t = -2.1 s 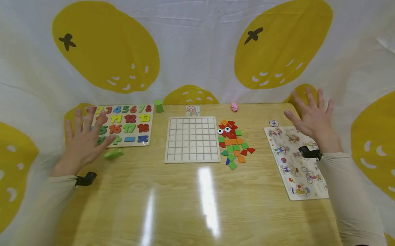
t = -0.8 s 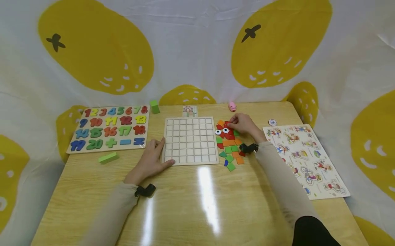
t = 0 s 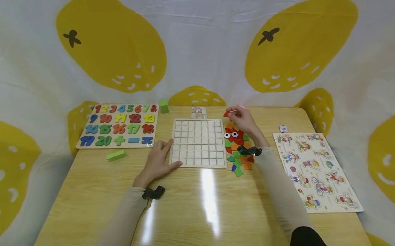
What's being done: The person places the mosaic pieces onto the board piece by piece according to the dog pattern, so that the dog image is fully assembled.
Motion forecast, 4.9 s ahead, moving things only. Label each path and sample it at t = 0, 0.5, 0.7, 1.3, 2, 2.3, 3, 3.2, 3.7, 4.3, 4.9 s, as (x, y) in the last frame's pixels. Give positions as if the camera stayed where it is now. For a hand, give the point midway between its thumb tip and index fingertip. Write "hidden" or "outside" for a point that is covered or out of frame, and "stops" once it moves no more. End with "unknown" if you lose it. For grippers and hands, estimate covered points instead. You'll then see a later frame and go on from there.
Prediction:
red quarter-circle tile: (227, 114) (190, 117) (186, 121) stops
orange square tile: (230, 126) (230, 126) (230, 126) (230, 126) (231, 127) (228, 120) (192, 122) stops
right hand: (227, 112) (191, 116) (186, 119) (187, 120) (230, 127) (226, 119) (191, 123) (191, 123) (195, 119) (240, 128) (228, 130)

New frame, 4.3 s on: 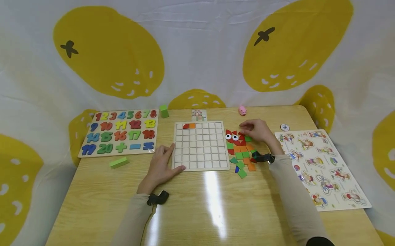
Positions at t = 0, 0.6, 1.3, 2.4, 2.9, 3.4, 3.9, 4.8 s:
red quarter-circle tile: (228, 132) (228, 132) (231, 127) (198, 125) stops
right hand: (241, 129) (228, 132) (230, 128) (198, 124) (198, 125) (230, 123) (242, 134) (238, 132)

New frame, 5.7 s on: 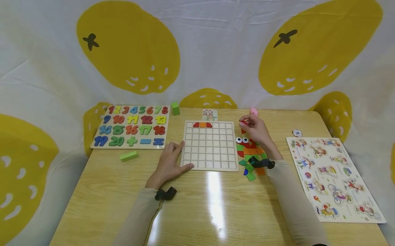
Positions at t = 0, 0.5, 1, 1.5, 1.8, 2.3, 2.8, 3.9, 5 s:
red quarter-circle tile: (242, 124) (210, 122) (192, 127) (189, 130) stops
green square tile: hidden (258, 142) (258, 142) (258, 142) (258, 142) (258, 142) hidden (215, 128) (188, 136)
right hand: (239, 123) (208, 122) (188, 130) (188, 130) (187, 131) (188, 131) (237, 127) (216, 129) (196, 134)

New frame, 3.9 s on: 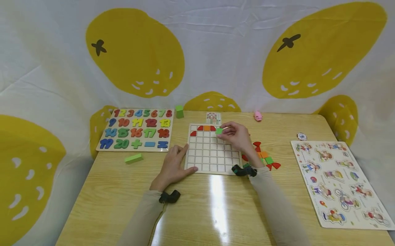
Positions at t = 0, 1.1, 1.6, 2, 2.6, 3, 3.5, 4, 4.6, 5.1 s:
green square tile: (219, 131) (193, 139) stops
red quarter-circle tile: (257, 144) (257, 144) (256, 143) (259, 142) (213, 138) (194, 142) stops
right hand: (220, 133) (200, 137) (259, 142) (261, 142) (212, 140) (192, 145) (191, 145) (192, 145) (243, 140) (243, 144)

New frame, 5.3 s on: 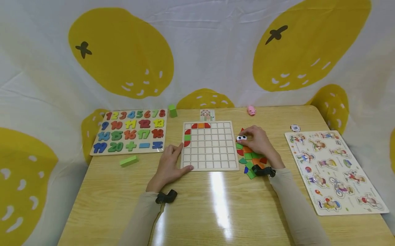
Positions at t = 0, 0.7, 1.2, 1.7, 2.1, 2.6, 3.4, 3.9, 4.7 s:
round white eye tile: (239, 138) (236, 131) (208, 128) (194, 129) stops
round white eye tile: (244, 137) (244, 137) (244, 137) (244, 137) (244, 137) (244, 137) (243, 137) (243, 134) (213, 127)
right hand: (240, 139) (234, 132) (206, 130) (194, 131) (195, 131) (195, 132) (246, 137) (244, 134) (214, 125)

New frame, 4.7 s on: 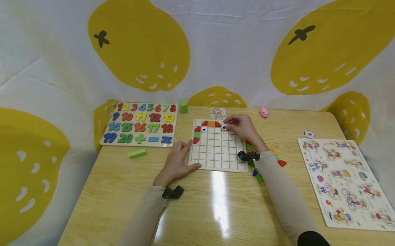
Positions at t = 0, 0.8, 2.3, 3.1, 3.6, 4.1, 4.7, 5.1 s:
red triangle tile: (254, 132) (254, 132) (255, 131) (222, 123) (211, 127) stops
right hand: (225, 124) (218, 129) (255, 132) (219, 124) (209, 127) (209, 130) (214, 129) (249, 138)

